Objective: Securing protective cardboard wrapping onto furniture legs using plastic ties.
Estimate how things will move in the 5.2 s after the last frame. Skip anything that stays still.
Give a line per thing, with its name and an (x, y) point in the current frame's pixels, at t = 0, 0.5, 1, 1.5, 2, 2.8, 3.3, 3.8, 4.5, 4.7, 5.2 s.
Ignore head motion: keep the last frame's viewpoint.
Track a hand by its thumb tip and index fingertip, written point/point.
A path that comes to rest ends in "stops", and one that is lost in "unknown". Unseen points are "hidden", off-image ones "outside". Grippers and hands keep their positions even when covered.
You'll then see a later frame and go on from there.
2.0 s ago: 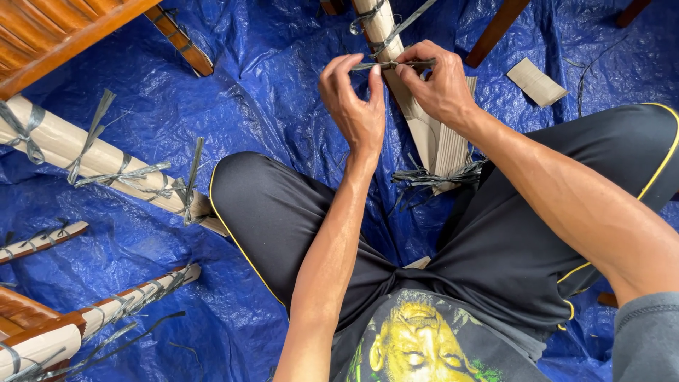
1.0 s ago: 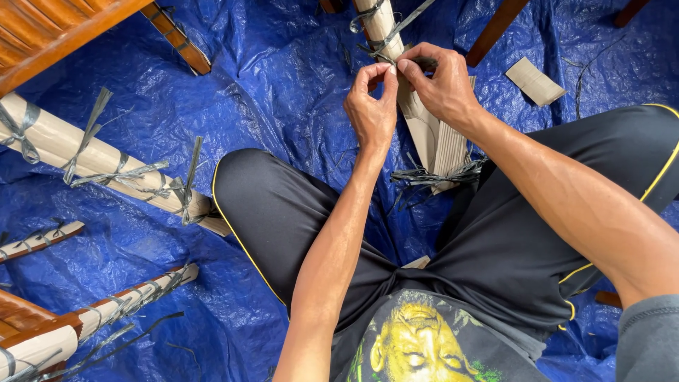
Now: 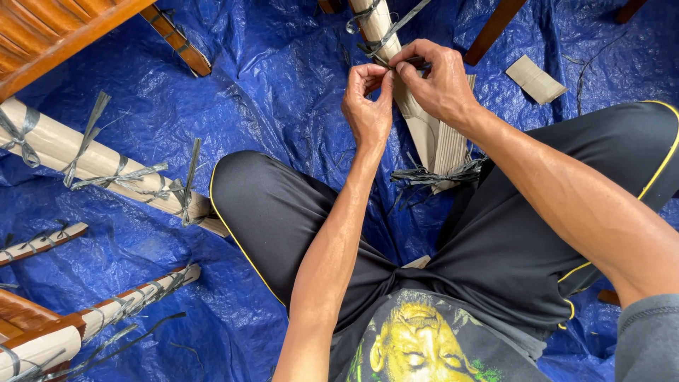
bundle of gray plastic ties: (437, 176) (437, 176) (437, 176) (437, 176) (437, 176) (437, 176) (433, 168) (430, 110) (451, 80) (454, 85) (445, 99)
gray plastic tie: (389, 66) (387, 68) (396, 68) (403, 63) (409, 44) stops
left hand: (393, 72)/(384, 69) (397, 76)/(385, 73) (389, 80)/(386, 71) (377, 74)/(376, 70) (367, 81)/(362, 74) (366, 102)/(368, 111) (353, 118)/(353, 119) (358, 26)/(359, 31) (421, 46)/(412, 56) (415, 43)/(401, 61) (427, 64)/(428, 77)
right hand: (400, 63)/(395, 61) (385, 72)/(393, 62) (408, 56)/(417, 59) (437, 38)/(438, 42) (474, 43)/(479, 45) (473, 137)/(468, 132) (427, 176)/(432, 168) (432, 128)/(438, 122) (455, 101)/(454, 92) (466, 105)/(462, 90) (465, 113)/(456, 98)

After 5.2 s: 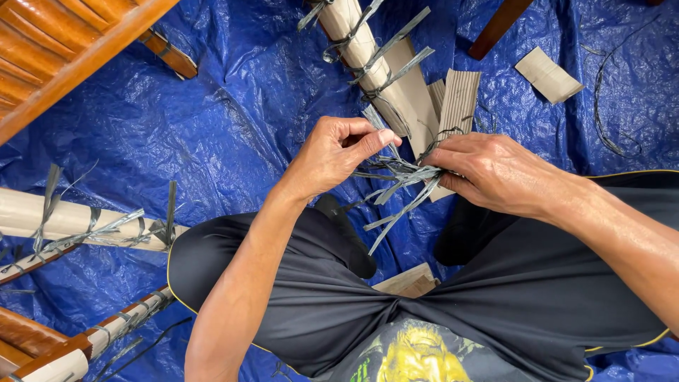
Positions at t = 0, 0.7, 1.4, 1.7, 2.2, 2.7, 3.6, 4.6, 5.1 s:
bundle of gray plastic ties: (416, 172) (440, 162) (449, 178) stops
gray plastic tie: (386, 138) (305, 106) (401, 136) (426, 28) (361, 95) (377, 98) (377, 115) (405, 127) (389, 124)
left hand: (392, 136)/(397, 142) (231, 60)/(259, 89) (403, 131)/(404, 129) (383, 100)/(381, 107) (338, 97)/(347, 112) (370, 93)/(370, 87) (375, 134)/(377, 140) (404, 162)/(401, 160) (415, 149)/(412, 145)
right hand: (441, 183)/(431, 165) (458, 174)/(460, 164) (411, 187)/(399, 155) (464, 77)/(444, 95) (462, 81)/(455, 88) (418, 88)/(395, 75) (425, 91)/(425, 84) (410, 114)/(398, 108) (399, 122)/(395, 114)

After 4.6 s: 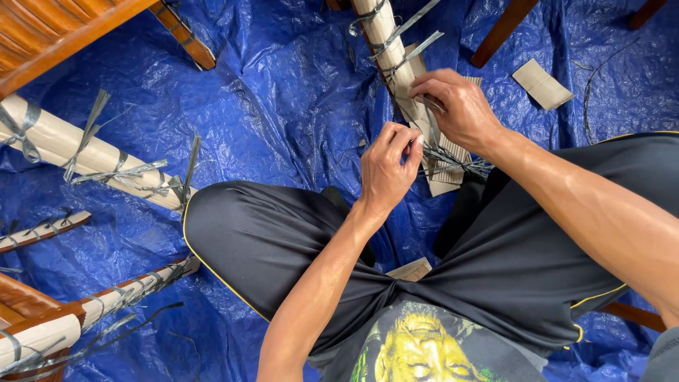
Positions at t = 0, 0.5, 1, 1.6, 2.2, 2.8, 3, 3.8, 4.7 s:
gray plastic tie: (422, 108) (407, 105) (416, 101) (407, 97) (407, 96) (396, 90) (397, 90) (406, 91) (409, 97)
left hand: (421, 138)/(418, 136) (432, 125)/(429, 121) (411, 115)/(416, 83) (393, 99)/(402, 86) (404, 87)/(406, 114) (380, 93)/(387, 89) (377, 89)/(383, 88) (408, 90)/(401, 96) (400, 92)/(406, 94)
right hand: (426, 99)/(416, 92) (415, 107)/(412, 100) (417, 99)/(410, 98) (415, 93)/(414, 91) (413, 103)/(421, 94) (437, 73)/(447, 74) (440, 73)/(447, 73) (420, 86)/(426, 86) (409, 111)/(404, 120)

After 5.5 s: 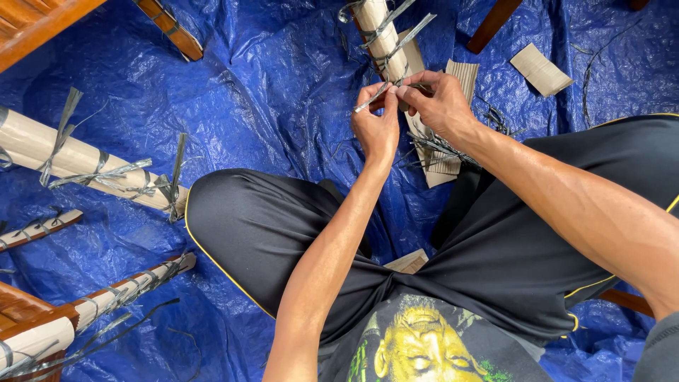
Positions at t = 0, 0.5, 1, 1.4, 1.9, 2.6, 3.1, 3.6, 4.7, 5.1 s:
bundle of gray plastic ties: (448, 151) (448, 151) (448, 151) (448, 151) (448, 151) (448, 151) (420, 135) (432, 122) (435, 78) (435, 83)
gray plastic tie: (395, 85) (397, 81) (401, 82) (397, 78) (403, 65) stops
left hand: (394, 89)/(390, 86) (394, 85)/(388, 83) (397, 88)/(397, 75) (378, 79)/(377, 79) (364, 103)/(359, 93) (397, 120)/(386, 97) (384, 125)/(374, 115) (325, 55)/(322, 36) (409, 41)/(401, 21) (403, 42)/(398, 46)
right hand: (401, 92)/(404, 90) (412, 69)/(410, 78) (408, 77)/(405, 84) (422, 68)/(420, 74) (453, 79)/(459, 69) (456, 158)/(466, 140) (429, 151)/(436, 142) (453, 125)/(444, 128) (443, 83)/(441, 101) (442, 89)/(439, 102)

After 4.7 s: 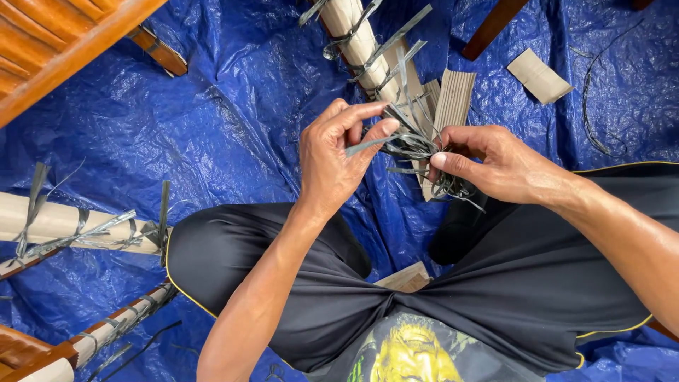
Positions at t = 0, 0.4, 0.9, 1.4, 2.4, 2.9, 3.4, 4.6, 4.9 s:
bundle of gray plastic ties: (426, 155) (426, 161) (419, 165) (451, 182) stops
gray plastic tie: hidden (389, 123) (321, 115) (317, 136) (377, 114) (420, 110) (400, 124) (406, 129) (400, 127)
left hand: (397, 127)/(388, 104) (390, 128)/(385, 128) (229, 82)/(241, 80) (278, 97)/(285, 104) (371, 116)/(370, 110) (387, 123)/(389, 110) (381, 131)/(381, 135) (410, 146)/(410, 141) (422, 142)/(420, 138)
right hand: (435, 159)/(434, 173) (434, 165)/(432, 173) (431, 171)/(431, 173) (420, 184)/(414, 147) (475, 83)/(472, 92) (428, 103)/(422, 111) (436, 119)/(428, 116) (414, 126)/(408, 116) (414, 134)/(401, 119)

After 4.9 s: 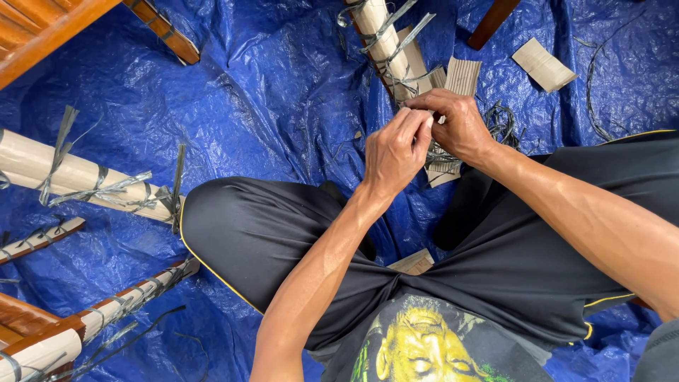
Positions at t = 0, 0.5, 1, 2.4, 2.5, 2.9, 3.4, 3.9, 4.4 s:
gray plastic tie: (407, 107) (409, 106) (413, 104) (395, 96) (398, 97) (413, 99) (413, 101) (417, 106) (420, 102)
left hand: (429, 119)/(427, 116) (404, 113)/(403, 108) (410, 96)/(416, 108) (374, 89)/(376, 88) (378, 92)/(381, 92) (410, 96)/(408, 104) stops
right hand: (420, 116)/(408, 100) (418, 112)/(412, 107) (423, 110)/(428, 104) (423, 89)/(433, 91) (425, 91)/(433, 94) (425, 89)/(430, 95) (421, 100)/(421, 109) (415, 116)/(411, 126) (424, 100)/(420, 102)

